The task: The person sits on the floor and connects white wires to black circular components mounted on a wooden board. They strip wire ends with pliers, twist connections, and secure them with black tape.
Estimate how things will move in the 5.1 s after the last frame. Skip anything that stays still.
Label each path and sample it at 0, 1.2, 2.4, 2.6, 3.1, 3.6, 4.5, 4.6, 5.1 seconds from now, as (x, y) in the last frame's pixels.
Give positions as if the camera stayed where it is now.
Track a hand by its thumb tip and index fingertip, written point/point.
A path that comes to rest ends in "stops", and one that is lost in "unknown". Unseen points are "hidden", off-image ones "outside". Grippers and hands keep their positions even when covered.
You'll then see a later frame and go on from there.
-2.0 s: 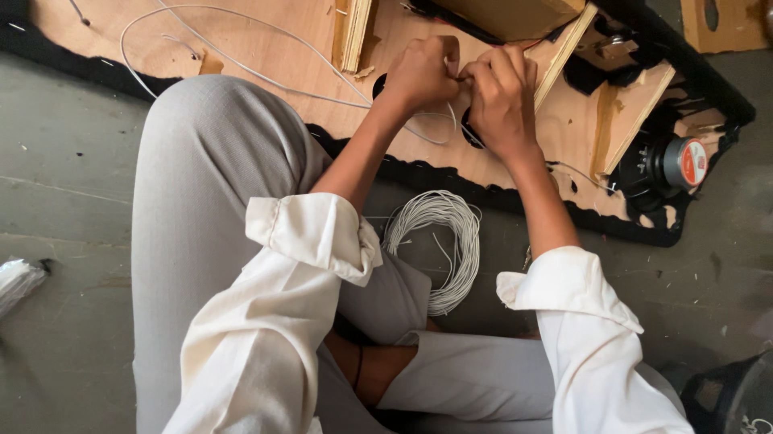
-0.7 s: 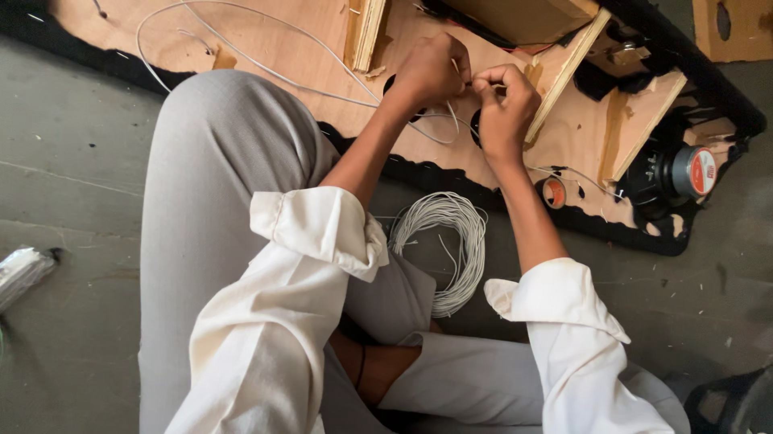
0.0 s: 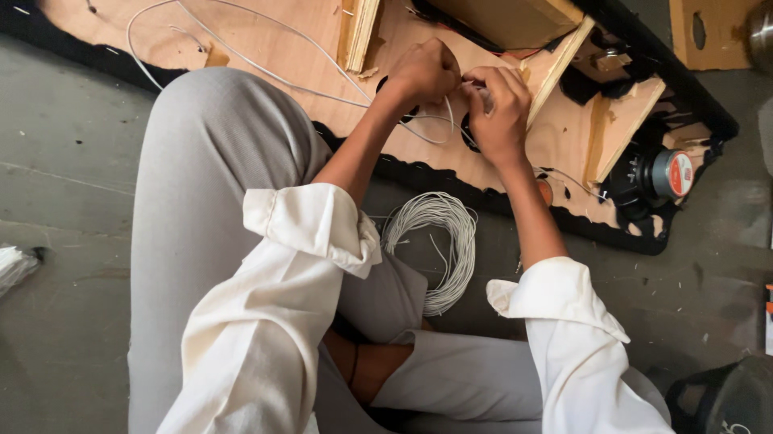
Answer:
white speaker wire lead: (461, 82) (467, 86) (466, 87) (461, 93) (465, 88) (468, 91) (454, 94) (453, 93) (470, 139)
left hand: (457, 78)/(454, 79) (453, 82)/(457, 86) (465, 72)/(451, 68) outside (463, 70)/(455, 64) (455, 82)/(453, 78) (443, 88)/(445, 85) (441, 93)/(447, 77) (448, 164)/(438, 139)
right hand: (470, 87)/(471, 78) (480, 86)/(475, 81) (479, 91)/(474, 88) (469, 91)/(475, 84) (471, 92)/(473, 87) (474, 92)/(482, 69) (492, 104)/(502, 80) (509, 142)/(523, 110) (464, 221)/(482, 188)

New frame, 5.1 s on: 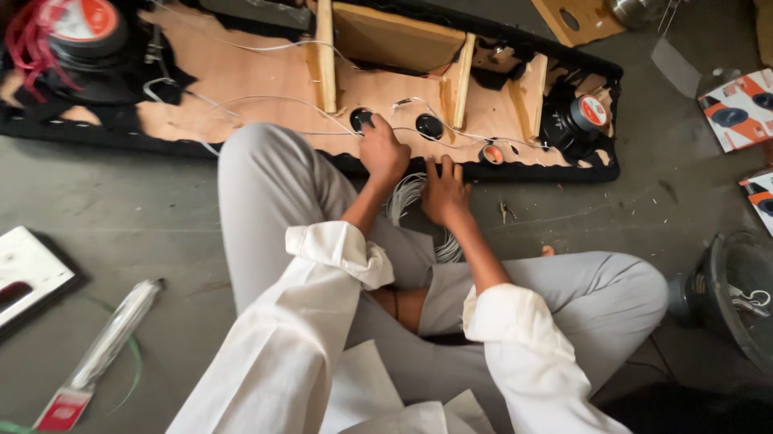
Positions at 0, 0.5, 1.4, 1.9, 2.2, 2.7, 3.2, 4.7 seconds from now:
coil of white wire: (420, 215) (434, 203) (417, 233) (407, 242) (385, 237) (206, 169) (86, 222) (86, 222)
left hand: (394, 143)/(380, 125) (401, 152)/(403, 144) (340, 26)/(343, 9) (186, 112)/(198, 112) (174, 68)/(178, 88) outside (109, 149)/(99, 129) (201, 146)/(206, 144)
right hand: (423, 189)/(430, 157) (439, 195)/(448, 167) (425, 207)/(436, 181) (388, 233)/(395, 212) (368, 225)/(362, 214) (222, 181)/(238, 198) (358, 148)/(360, 144) (356, 237)/(359, 202)

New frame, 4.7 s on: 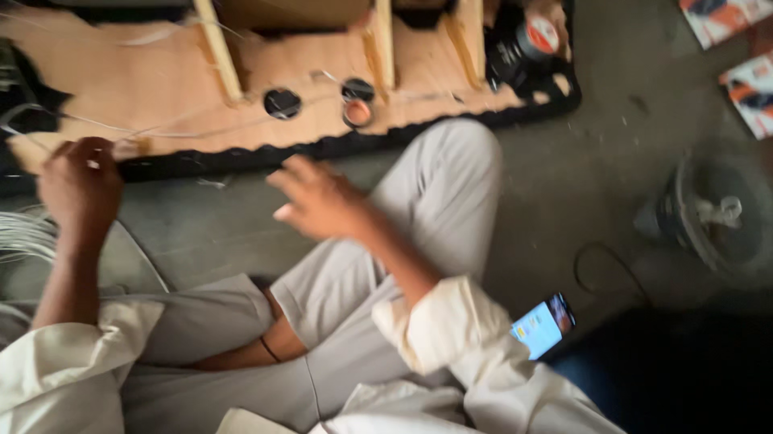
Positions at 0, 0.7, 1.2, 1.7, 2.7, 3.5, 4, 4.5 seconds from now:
left hand: (92, 161)/(98, 157) (41, 157)/(31, 156) (93, 155)/(92, 151) (123, 152)/(119, 143) (140, 169)/(130, 168) (134, 169)/(131, 160) (115, 174)/(119, 170) (114, 165)/(112, 161)
right hand: (282, 217)/(275, 178) (337, 225)/(329, 209) (217, 283)/(197, 263) (76, 164)/(66, 152) (135, 156)/(129, 149) (128, 164)/(113, 131) (119, 172)/(100, 129) (109, 171)/(83, 123)

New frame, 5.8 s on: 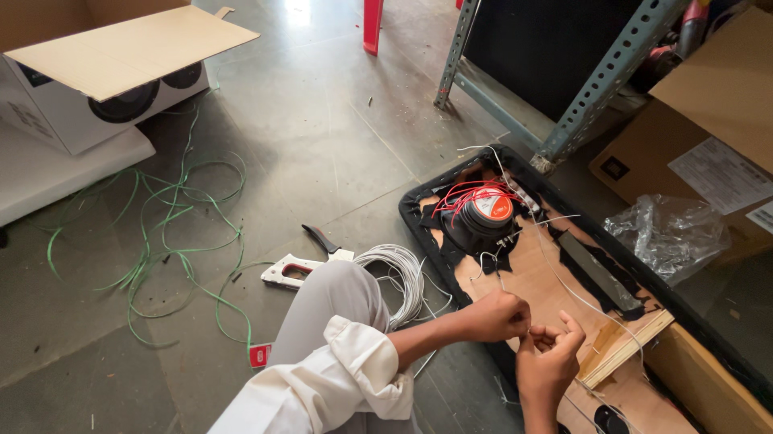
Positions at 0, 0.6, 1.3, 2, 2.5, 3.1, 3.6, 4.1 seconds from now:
right hand: (527, 331)/(560, 315) (526, 334)/(562, 310) (524, 335)/(571, 299) (535, 322)/(546, 306) (533, 329)/(550, 311) (528, 332)/(549, 301) (526, 337)/(542, 300) (526, 331)/(539, 303)

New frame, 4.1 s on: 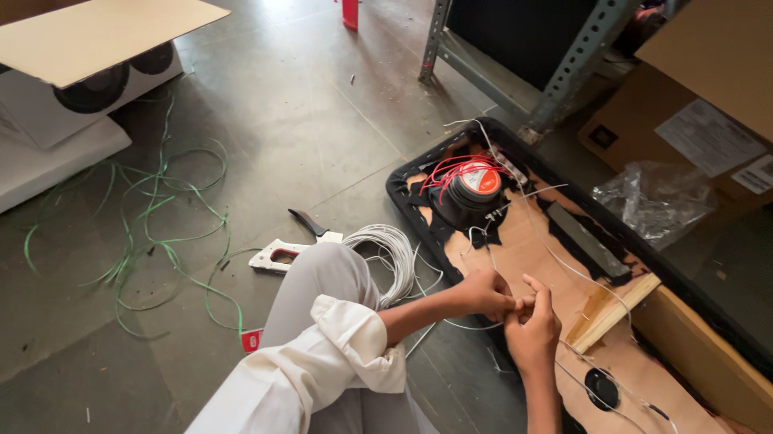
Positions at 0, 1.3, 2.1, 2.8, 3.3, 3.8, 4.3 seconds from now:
pliers with red and blue handles: hidden hidden (550, 286) (632, 326) (571, 358) (534, 364) (533, 366)
left hand: (516, 305)/(507, 309) (414, 87)/(407, 96) (551, 243)/(550, 282) (527, 309)/(514, 296) (520, 317)/(525, 318) (538, 304)/(534, 311) (536, 308)/(527, 297)
right hand: (513, 306)/(526, 278) (528, 304)/(544, 285) (524, 294)/(553, 272) (631, 327)/(625, 304) (560, 384)/(558, 347) (530, 379)/(522, 350) (527, 379)/(518, 352)

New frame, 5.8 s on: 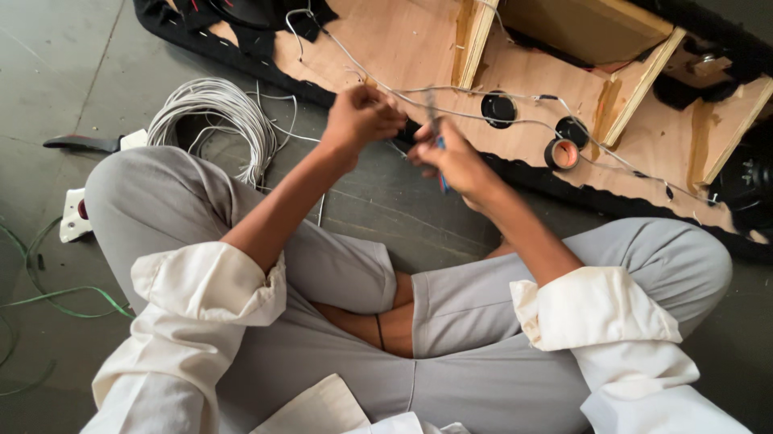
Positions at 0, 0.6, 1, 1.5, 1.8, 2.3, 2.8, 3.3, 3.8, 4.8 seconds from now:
pliers with red and blue handles: (436, 139) (449, 94) (421, 85) (420, 66) (425, 70) (432, 50) (414, 68) (407, 52) (395, 70) (387, 80)
left hand: (393, 100)/(389, 101) (416, 112)/(401, 111) (401, 95)/(384, 100) (372, 75)/(359, 65) (368, 64)/(356, 59) (363, 51)/(358, 28) (358, 50)/(358, 53) (358, 45)/(355, 42) (354, 28)/(355, 32) (370, 47)/(361, 51)
right hand: (421, 147)/(419, 137) (418, 107)/(430, 101) (404, 94)/(413, 91) (404, 93)/(415, 81) (410, 86)/(416, 76) (414, 60)/(420, 23) (407, 95)/(422, 68) (373, 69)/(379, 60) (383, 90)/(374, 78) (382, 102)/(385, 100)

